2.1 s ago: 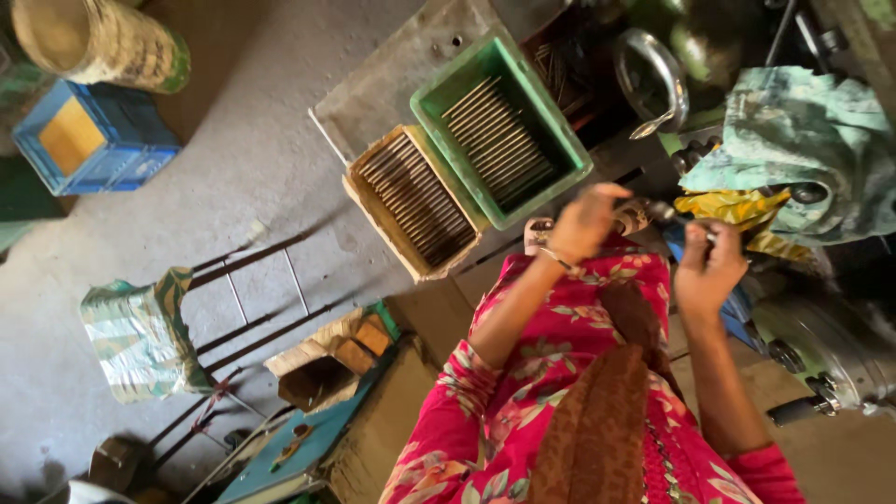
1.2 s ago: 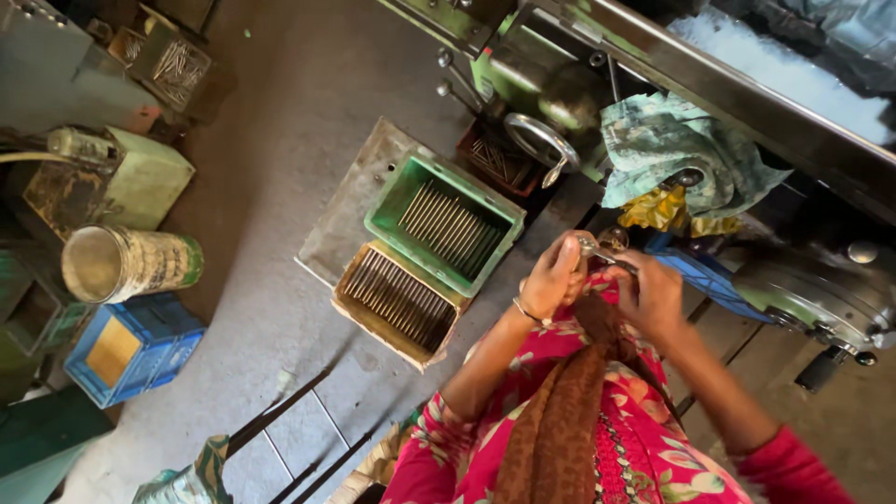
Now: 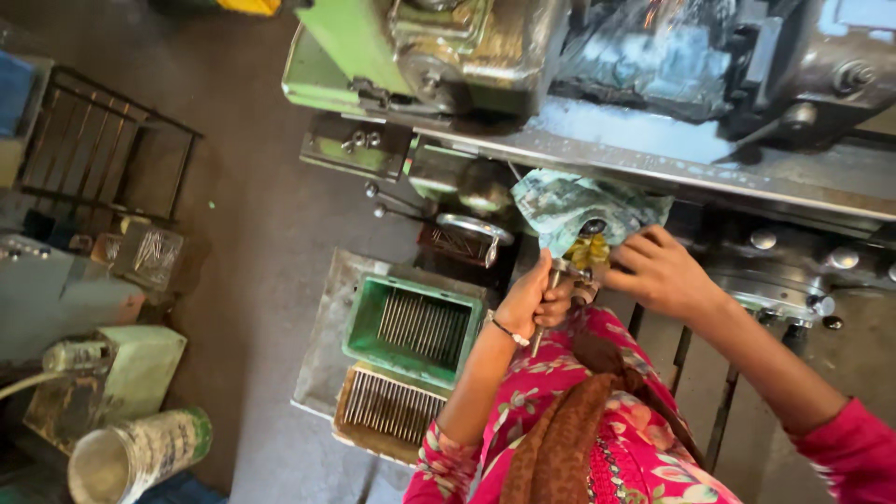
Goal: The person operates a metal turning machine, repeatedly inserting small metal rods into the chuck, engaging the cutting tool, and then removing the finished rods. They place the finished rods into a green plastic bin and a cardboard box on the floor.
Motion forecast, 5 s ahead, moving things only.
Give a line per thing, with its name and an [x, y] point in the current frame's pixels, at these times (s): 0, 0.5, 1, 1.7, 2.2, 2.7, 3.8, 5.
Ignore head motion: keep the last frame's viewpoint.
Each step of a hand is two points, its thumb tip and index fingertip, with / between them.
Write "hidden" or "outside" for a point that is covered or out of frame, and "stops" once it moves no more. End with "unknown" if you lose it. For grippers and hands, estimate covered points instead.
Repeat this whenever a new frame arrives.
steel rod: [546, 311] [598, 225] [657, 135] [746, 27] [678, 51] [656, 53] [693, 13] outside
steel rod: hidden hidden outside outside outside outside [675, 39] [644, 46]
small metal wrench: [591, 279] [652, 242] [687, 157] [765, 63] hidden hidden hidden hidden
small metal clamp collar: [561, 266] [609, 211] [680, 110] outside outside [658, 1] outside outside
left hand: [547, 247]/[552, 295] [612, 232]/[604, 238] [647, 149]/[631, 176] [722, 57]/[702, 91] [663, 30]/[661, 39] [645, 33]/[640, 42] [657, 10]/[660, 8] [625, 9]/[628, 4]
right hand: [626, 281]/[601, 271] [667, 231]/[682, 219] [681, 166]/[712, 164] [756, 60]/[798, 64] outside outside outside outside

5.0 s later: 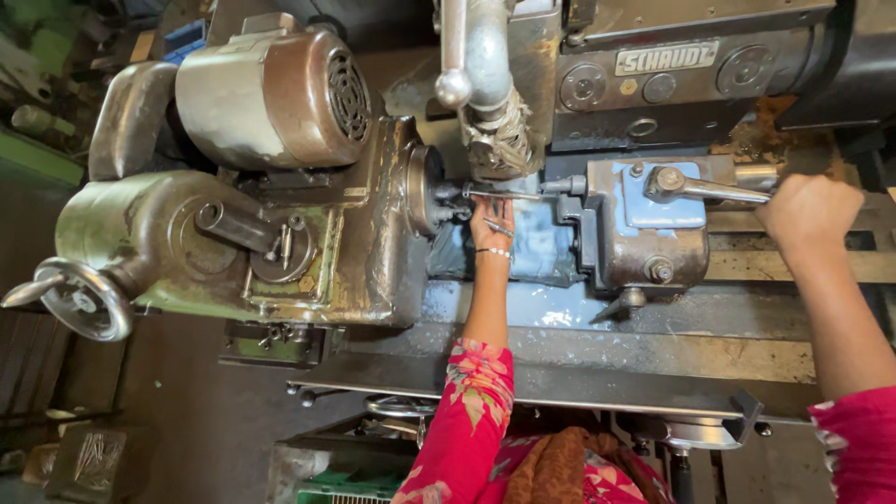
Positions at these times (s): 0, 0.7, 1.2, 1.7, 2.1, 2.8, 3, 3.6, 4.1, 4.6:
steel rod: [498, 227] [501, 212] [505, 211] [505, 214] [503, 226] [485, 232] [486, 260] [487, 408] outside outside
flat metal snap gauge: [745, 416] [745, 416] [745, 416] [745, 416] [745, 416] [745, 416] [752, 396] [672, 434] outside outside
small metal clamp collar: hidden hidden hidden hidden [472, 220] [474, 268] [474, 282] [477, 349] [456, 454] outside
left hand: [475, 191]/[476, 187] [477, 176]/[469, 174] [482, 185]/[475, 182] [479, 183]/[474, 181] [471, 193]/[479, 181] [473, 188]/[485, 190] [489, 208]/[488, 209] [467, 356]/[487, 359] [447, 447]/[473, 462] outside
right hand: [768, 204]/[792, 207] [758, 224]/[779, 228] [765, 220]/[781, 226] [778, 204]/[789, 207] [817, 297]/[847, 313] [775, 414]/[770, 418] [739, 388]/[760, 394] [708, 433]/[687, 425] outside outside

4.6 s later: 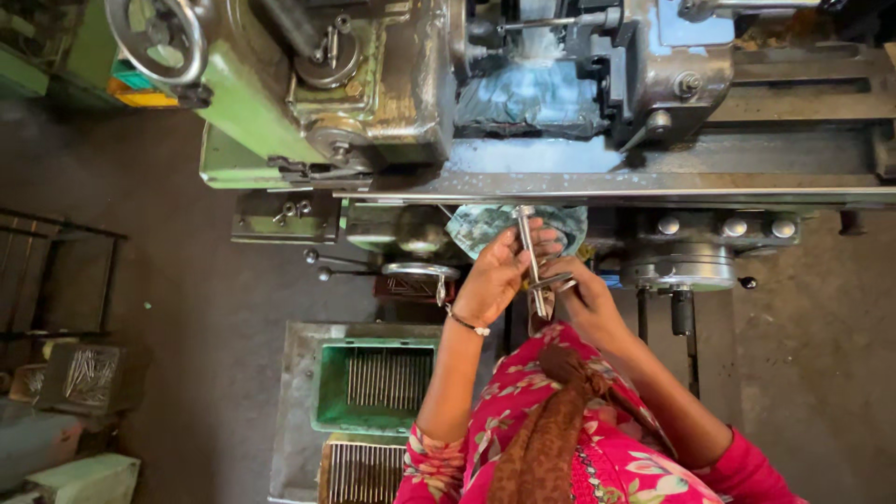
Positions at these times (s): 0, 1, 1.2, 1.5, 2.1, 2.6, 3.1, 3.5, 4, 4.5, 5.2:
steel rod: [532, 263] [463, 321] [481, 322] [492, 319] [392, 373] [389, 394] [433, 360] [475, 359] [481, 378] [454, 362] [368, 373]
small metal wrench: hidden hidden hidden hidden hidden hidden hidden [505, 344] [496, 338] [488, 333] [619, 295]
flat metal snap gauge: [550, 281] [518, 302] [503, 313] [510, 315] [777, 173] [774, 194] stops
small metal clamp collar: [524, 211] [453, 270] [479, 269] [496, 276] [390, 362] [385, 391] [429, 354] [471, 350] [480, 369] [454, 355] hidden
left hand: [529, 250]/[537, 225] [444, 282]/[467, 283] [473, 279]/[495, 273] [493, 289]/[507, 282] [407, 362]/[396, 359] [404, 365]/[399, 380] [447, 339]/[445, 349] [488, 334]/[485, 352] [489, 350]/[477, 370] [453, 335]/[464, 339] [384, 360]/[371, 353]
right hand: [556, 284]/[547, 276] [547, 308]/[526, 296] [519, 324]/[505, 304] [528, 325]/[512, 309] [782, 170]/[797, 183] [668, 221]/[673, 226] [552, 306]/[553, 300] [503, 321]/[496, 333] [490, 333]/[496, 349] [472, 332]/[489, 340] [618, 300]/[627, 292]

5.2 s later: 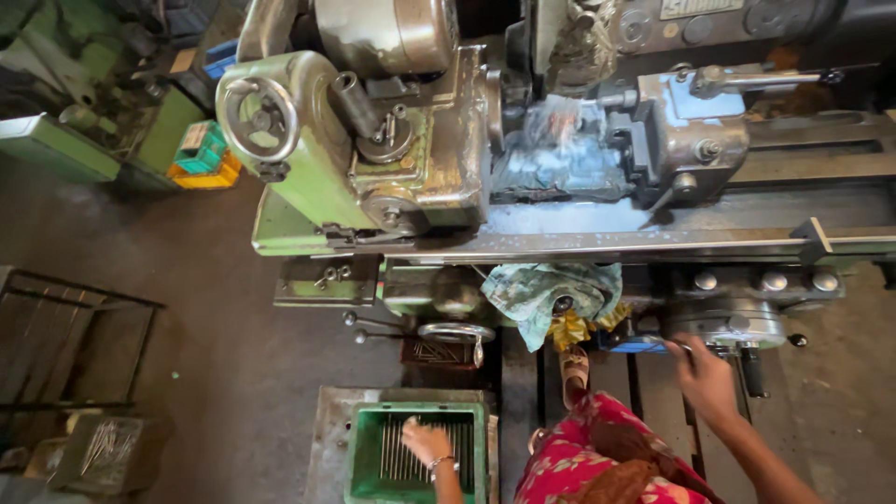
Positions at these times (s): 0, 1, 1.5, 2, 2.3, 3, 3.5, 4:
steel rod: [413, 431] [446, 455] [450, 463] stops
small metal wrench: [669, 343] [674, 384] [675, 397] [683, 403] [681, 402] [685, 414] [689, 414] [654, 407]
left hand: [426, 419]/[413, 411] [437, 453]/[417, 450] [450, 447]/[425, 451] [448, 444]/[427, 450] [449, 443]/[431, 449] [446, 439]/[432, 447] [446, 442]/[436, 452] [437, 419]/[440, 417]
right hand: [669, 348]/[677, 340] [678, 392]/[684, 383] [677, 401]/[686, 394] [685, 406]/[691, 394] [684, 403]/[690, 392] [684, 413]/[688, 402] [689, 411]/[695, 402] [656, 404]/[658, 395]

